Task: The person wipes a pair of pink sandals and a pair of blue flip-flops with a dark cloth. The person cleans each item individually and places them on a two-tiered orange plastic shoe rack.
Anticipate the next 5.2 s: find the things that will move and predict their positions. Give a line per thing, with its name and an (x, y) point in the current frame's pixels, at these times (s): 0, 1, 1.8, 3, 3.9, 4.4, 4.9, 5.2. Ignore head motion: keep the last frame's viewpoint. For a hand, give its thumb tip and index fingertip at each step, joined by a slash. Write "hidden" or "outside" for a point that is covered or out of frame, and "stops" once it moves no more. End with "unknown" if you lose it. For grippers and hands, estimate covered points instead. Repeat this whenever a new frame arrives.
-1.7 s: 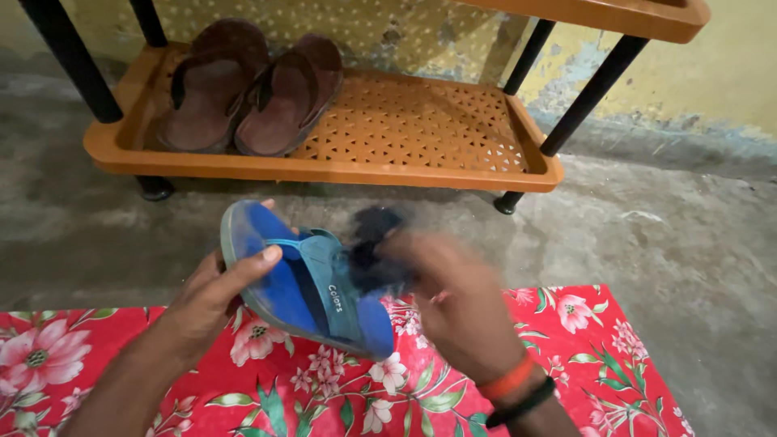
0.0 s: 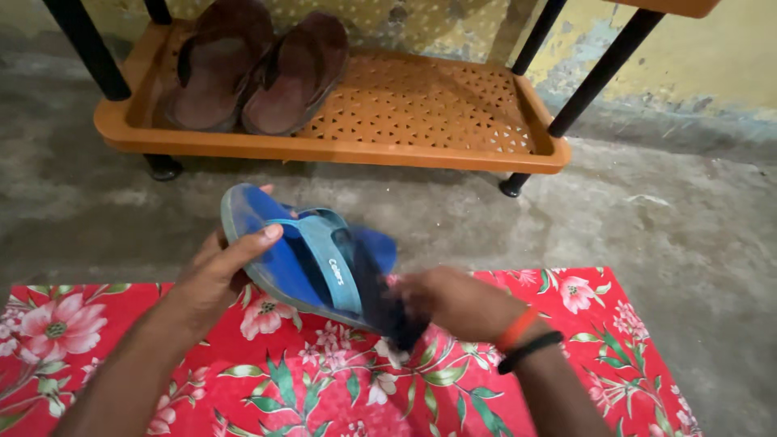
blue flip-flop with light blue strap: (306, 265) (308, 260) (334, 267) (325, 270) (304, 261) (300, 255) (313, 257) (308, 255)
dark cloth: (386, 303) (429, 350) (404, 206) (398, 275) (376, 300) (362, 317) (385, 318) (384, 319)
left hand: (270, 228)/(270, 194) (270, 228)/(271, 190) (313, 312)/(332, 193) (302, 298)/(318, 192) (290, 247)/(282, 188) (290, 248)/(284, 189) (294, 256)/(291, 188) (293, 249)/(288, 185)
right hand: (419, 302)/(390, 285) (438, 308)/(410, 310) (438, 217)/(437, 191) (407, 274)/(399, 263) (398, 315)/(393, 305) (363, 277)/(377, 271) (405, 299)/(382, 286) (382, 308)/(376, 285)

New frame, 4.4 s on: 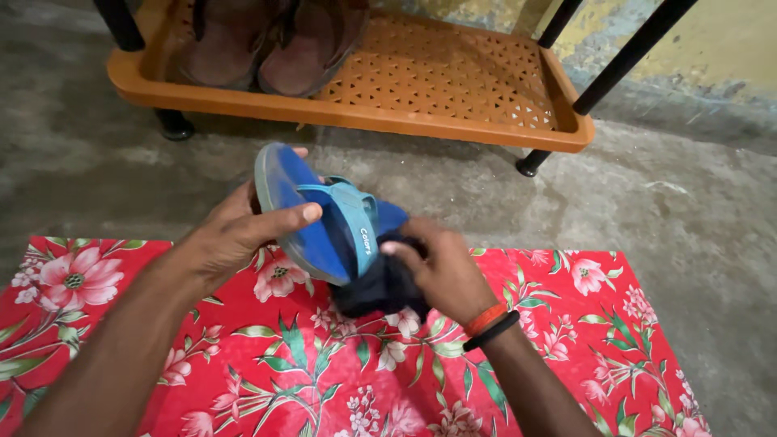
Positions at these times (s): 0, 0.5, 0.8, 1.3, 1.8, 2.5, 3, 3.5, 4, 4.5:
dark cloth: (380, 286) (401, 289) (401, 290) (405, 268) (416, 290) (347, 262) (403, 201) (411, 274) (421, 283) (398, 285)
left hand: (313, 211)/(304, 154) (317, 219)/(312, 153) (316, 213)/(309, 150) (320, 214)/(309, 154) (318, 210)/(309, 154) (309, 193)/(299, 160) (301, 191)/(297, 159) (310, 204)/(303, 157) (306, 202)/(300, 159) (313, 207)/(305, 159)
right hand: (382, 246)/(396, 242) (422, 272)/(399, 257) (400, 278)/(393, 256) (417, 275)/(394, 248) (419, 299)/(416, 281) (349, 293)/(341, 263) (418, 217)/(412, 183) (434, 270)/(409, 250) (445, 279)/(414, 268) (406, 288)/(390, 279)

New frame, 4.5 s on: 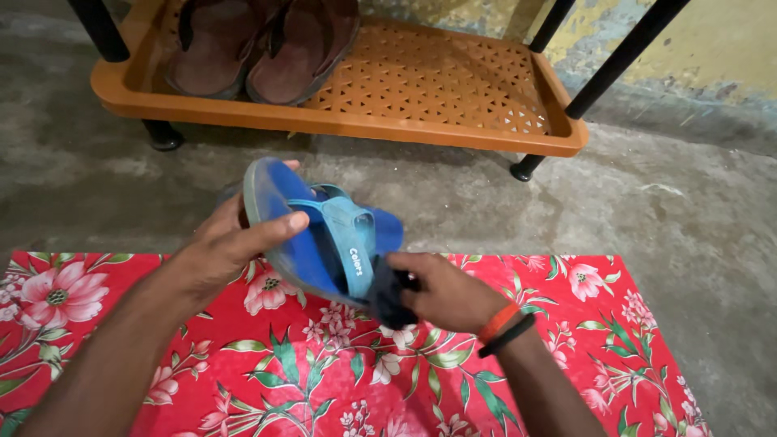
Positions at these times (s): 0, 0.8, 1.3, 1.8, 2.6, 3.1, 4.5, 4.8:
blue flip-flop with light blue strap: (316, 237) (327, 236) (327, 239) (324, 239) (329, 237) (329, 240) (340, 253) (337, 248)
dark cloth: (392, 295) (390, 260) (395, 279) (397, 281) (390, 295) (420, 337) (410, 266) (420, 247)
left hand: (302, 219)/(295, 169) (312, 225)/(306, 166) (315, 227)/(308, 165) (311, 227)/(305, 166) (315, 237)/(312, 167) (309, 233)/(303, 169) (324, 286)/(342, 178) (322, 269)/(332, 170)
right hand: (401, 298)/(384, 289) (399, 267)/(378, 247) (411, 277)/(382, 265) (420, 278)/(390, 272) (383, 271)/(366, 239) (413, 319)/(408, 303) (420, 238)/(407, 239) (446, 237)/(434, 225)

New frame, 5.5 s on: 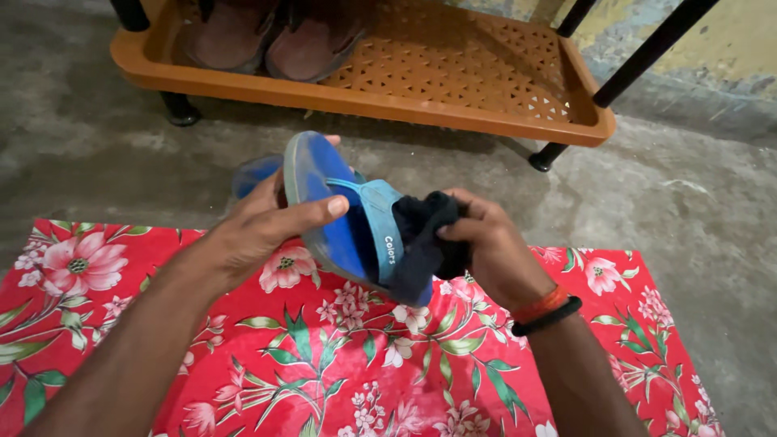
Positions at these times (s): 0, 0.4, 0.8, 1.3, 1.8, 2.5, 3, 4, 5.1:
blue flip-flop with light blue strap: (347, 218) (350, 219) (355, 220) (347, 220) (351, 220) (354, 199) (356, 182) (346, 214) (353, 225)
dark cloth: (427, 240) (409, 253) (406, 232) (405, 258) (417, 264) (414, 262) (394, 221) (399, 331) (418, 274)
right hand: (449, 231)/(432, 209) (411, 250)/(396, 223) (406, 239)/(392, 209) (409, 257)/(390, 238) (427, 262)/(411, 244) (431, 276)/(422, 262) (405, 238)/(399, 186) (413, 325)/(377, 300) (418, 280)/(397, 273)

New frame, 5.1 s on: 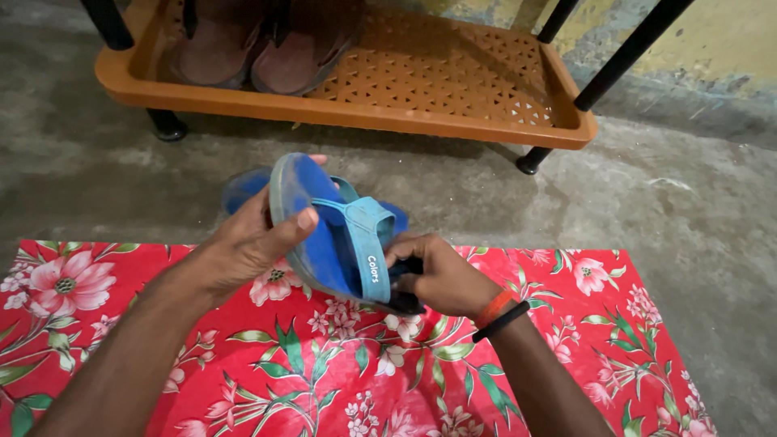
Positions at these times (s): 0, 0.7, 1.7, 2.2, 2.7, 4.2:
blue flip-flop with light blue strap: (338, 237) (342, 239) (340, 236) (337, 235) (332, 235) (477, 73)
dark cloth: (406, 282) (406, 277) (417, 277) (379, 224) (406, 243) (530, 112)
left hand: (310, 214)/(314, 164) (316, 220)/(319, 166) (311, 209)/(312, 160) (317, 213)/(316, 163) (308, 224)/(316, 165) (483, 115)/(462, 88)
right hand: (405, 288)/(384, 282) (391, 281)/(378, 271) (440, 279)/(422, 269) (410, 246)/(390, 213) (391, 266)/(393, 218) (507, 118)/(519, 101)

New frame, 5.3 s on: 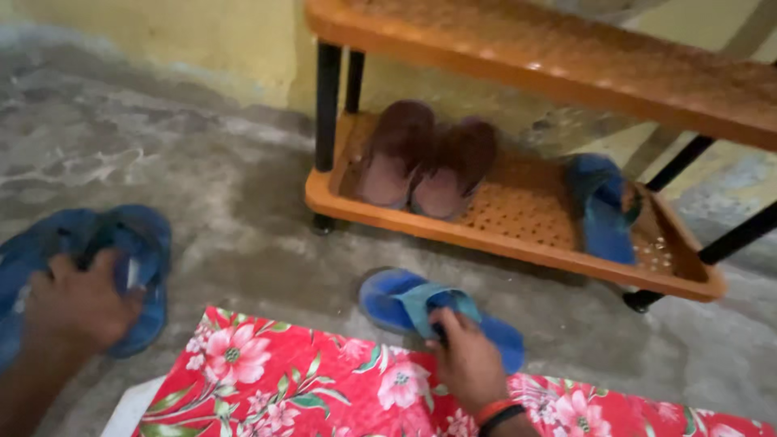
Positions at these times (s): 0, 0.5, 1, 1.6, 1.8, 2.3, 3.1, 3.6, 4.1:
blue flip-flop with light blue strap: (435, 316) (438, 280) (456, 341) (457, 354) (456, 342) (444, 344) (453, 332) (453, 331) (482, 361)
dark cloth: (442, 318) (473, 301) (548, 420) (536, 396) (524, 415) (547, 403) (480, 410) (517, 389) (638, 318)
left hand: (138, 294)/(104, 260) (293, 263)/(268, 261) (469, 307)/(462, 280) (455, 300)/(469, 291) (463, 304)/(477, 289) (437, 300)/(448, 284) (438, 291)/(452, 278) (452, 301)/(475, 280) (510, 340)/(528, 312)
right hand: (425, 339)/(432, 315) (461, 310)/(470, 287) (515, 420)/(529, 394) (540, 389)/(537, 366) (520, 429)/(510, 398) (551, 411)/(542, 383) outside/(484, 408) (511, 400)/(501, 368) (649, 371)/(640, 345)

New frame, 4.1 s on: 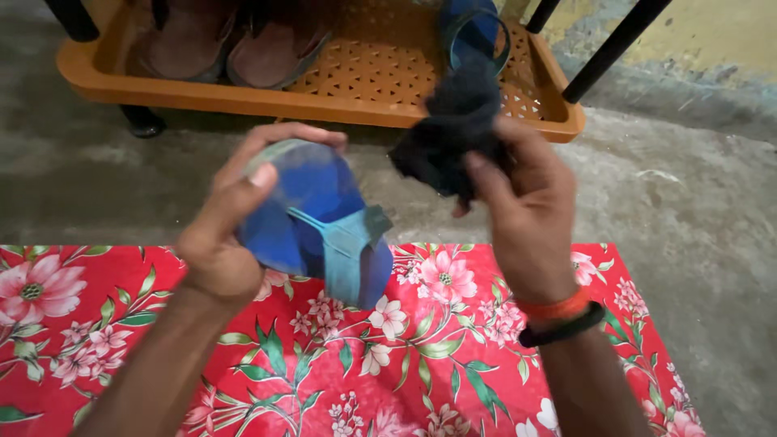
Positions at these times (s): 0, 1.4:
blue flip-flop with light blue strap: (318, 225) (284, 230)
dark cloth: (453, 136) (420, 231)
left hand: (265, 171)/(314, 144) (172, 165)/(226, 147)
right hand: (466, 190)/(455, 165) (458, 232)/(437, 224)

